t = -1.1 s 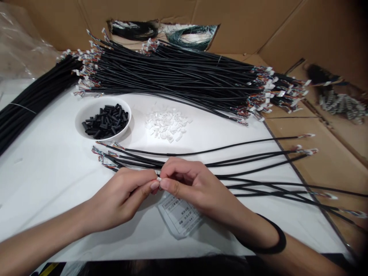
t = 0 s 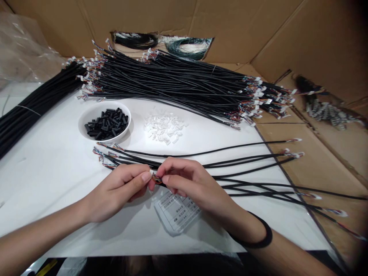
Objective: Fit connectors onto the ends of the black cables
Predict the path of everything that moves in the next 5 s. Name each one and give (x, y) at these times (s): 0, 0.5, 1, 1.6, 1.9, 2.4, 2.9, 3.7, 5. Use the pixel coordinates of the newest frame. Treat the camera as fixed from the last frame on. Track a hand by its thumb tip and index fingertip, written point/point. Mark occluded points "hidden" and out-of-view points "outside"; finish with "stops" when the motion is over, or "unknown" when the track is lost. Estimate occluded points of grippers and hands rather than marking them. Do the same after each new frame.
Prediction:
small white connector: (151, 173) (152, 176) (155, 185) (157, 192) (153, 191) (153, 192) (153, 191) (152, 191) (154, 195)
left hand: (153, 172)/(150, 194) (151, 176)/(148, 199) (154, 186)/(150, 202) (154, 194)/(146, 212) (147, 170)/(149, 177) (152, 177)/(152, 181) (152, 178)/(153, 179) (150, 178)/(152, 179) (154, 175)/(148, 189)
right hand: (161, 178)/(157, 179) (162, 177)/(155, 166) (160, 173)/(156, 173) (153, 178)/(153, 182) (155, 177)/(153, 183) (154, 181)/(154, 183) (155, 181)/(154, 184) (155, 182)/(153, 184) (156, 185)/(156, 189)

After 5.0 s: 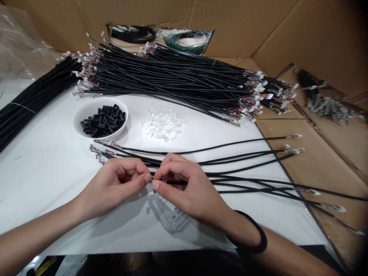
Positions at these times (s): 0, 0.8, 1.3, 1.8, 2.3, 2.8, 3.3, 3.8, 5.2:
black cable with coloured wire ends: (263, 180) (269, 183) (268, 182) (269, 181) (275, 184) (277, 186) (275, 184) stops
small white connector: (151, 192) (153, 188) (157, 189) (156, 186) (155, 180) (152, 173) (153, 176) (149, 170) (149, 169)
left hand: (152, 173)/(146, 187) (149, 184)/(143, 185) (149, 188)/(155, 187) (150, 188)/(153, 186) (155, 180)/(153, 189) (153, 173)/(148, 187) (153, 175)/(147, 189) (151, 168)/(144, 184) (149, 167)/(142, 182)
right hand: (153, 182)/(154, 186) (152, 176)/(155, 182) (155, 172)/(156, 179) (156, 170)/(157, 178) (159, 169)/(159, 176) (158, 178)/(159, 183) (163, 182)/(165, 193) (159, 193)/(165, 199) (159, 188)/(157, 195)

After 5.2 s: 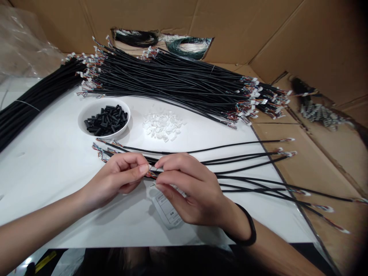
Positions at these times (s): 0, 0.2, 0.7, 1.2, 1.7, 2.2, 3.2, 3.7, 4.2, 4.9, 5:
black cable with coloured wire ends: (262, 181) (262, 180) (261, 180) (260, 181) (258, 181) (256, 181) (252, 181) (252, 182) (241, 183) (245, 183) (248, 183)
small white connector: (149, 166) (150, 168) (152, 175) (152, 179) (152, 180) (153, 180) (152, 183) (152, 180) (150, 182) stops
left hand: (150, 164)/(143, 179) (150, 166)/(144, 180) (152, 173)/(145, 187) (154, 174)/(144, 190) (153, 176)/(144, 192) (155, 175)/(141, 191) (156, 188)/(140, 194) (154, 177)/(146, 191) (155, 179)/(144, 192) (152, 176)/(143, 197) (151, 177)/(144, 198)
right hand: (160, 184)/(158, 189) (161, 180)/(159, 185) (162, 181)/(159, 188) (162, 184)/(164, 194) (162, 183)/(163, 193) (162, 184)/(163, 192) (161, 187)/(160, 200) (159, 181)/(159, 193) (158, 184)/(156, 193) (159, 183)/(152, 191) (159, 184)/(153, 190)

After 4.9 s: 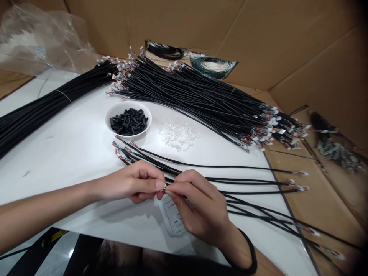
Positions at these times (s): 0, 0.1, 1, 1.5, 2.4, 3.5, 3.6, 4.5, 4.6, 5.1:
black cable with coloured wire ends: (262, 207) (264, 208) (264, 211) (268, 214) (283, 228) (279, 223) (277, 222) (274, 219) stops
small white connector: (165, 186) (165, 185) (166, 186) (165, 178) (163, 172) (162, 169) (162, 169) (164, 167) (164, 167) hidden
left hand: (169, 182)/(157, 199) (168, 183)/(158, 201) (170, 181)/(161, 203) (167, 177)/(163, 194) (165, 172)/(161, 186) (156, 168)/(157, 172) (155, 167)/(156, 172) (158, 169)/(162, 173) (159, 170)/(163, 174) (159, 170)/(159, 171)
right hand: (172, 190)/(166, 196) (172, 191)/(167, 195) (176, 190)/(168, 191) (173, 187)/(170, 177) (173, 180)/(168, 168) (170, 175)/(162, 170) (169, 175)/(163, 169) (168, 175)/(162, 168) (167, 175)/(163, 167) (167, 175)/(159, 170)

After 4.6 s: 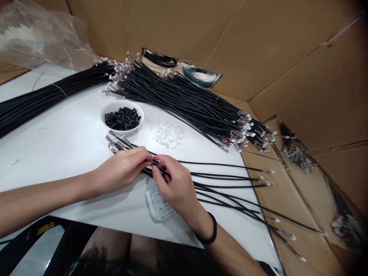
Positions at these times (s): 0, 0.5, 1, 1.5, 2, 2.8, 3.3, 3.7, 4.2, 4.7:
left hand: (148, 161)/(152, 165) (148, 161)/(148, 164) (149, 165)/(145, 169) (149, 169)/(142, 176) (152, 168)/(147, 174) (154, 168)/(147, 178) (153, 170)/(145, 178) (152, 170)/(143, 177) (147, 169)/(141, 175) (145, 169)/(141, 176)
right hand: (156, 167)/(152, 160) (155, 166)/(149, 162) (155, 166)/(149, 165) (156, 168)/(150, 166) (156, 164)/(149, 160) (154, 165)/(148, 163) (155, 168)/(155, 169) (156, 169)/(154, 165) (158, 172)/(155, 173) (159, 174)/(156, 176)

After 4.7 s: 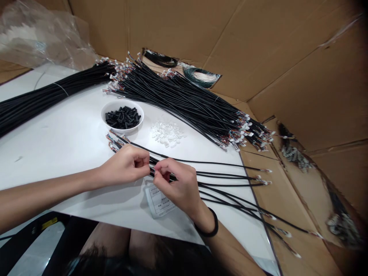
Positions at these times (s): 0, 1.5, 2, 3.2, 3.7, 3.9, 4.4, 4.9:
black cable with coloured wire ends: (236, 197) (235, 196) (236, 194) (234, 190) (233, 190) (230, 189) (229, 188) (226, 186)
left hand: (144, 167)/(140, 173) (149, 165)/(147, 174) (150, 163)/(149, 171) (150, 163)/(152, 168) (154, 158)/(144, 171) (156, 166)/(143, 177) (150, 178)/(143, 181) (156, 170)/(151, 179)
right hand: (158, 171)/(155, 173) (154, 164)/(155, 161) (157, 164)/(156, 164) (151, 166)/(150, 167) (148, 174)/(150, 172) (147, 178)/(149, 176) (145, 186)/(148, 184) (157, 172)/(157, 176)

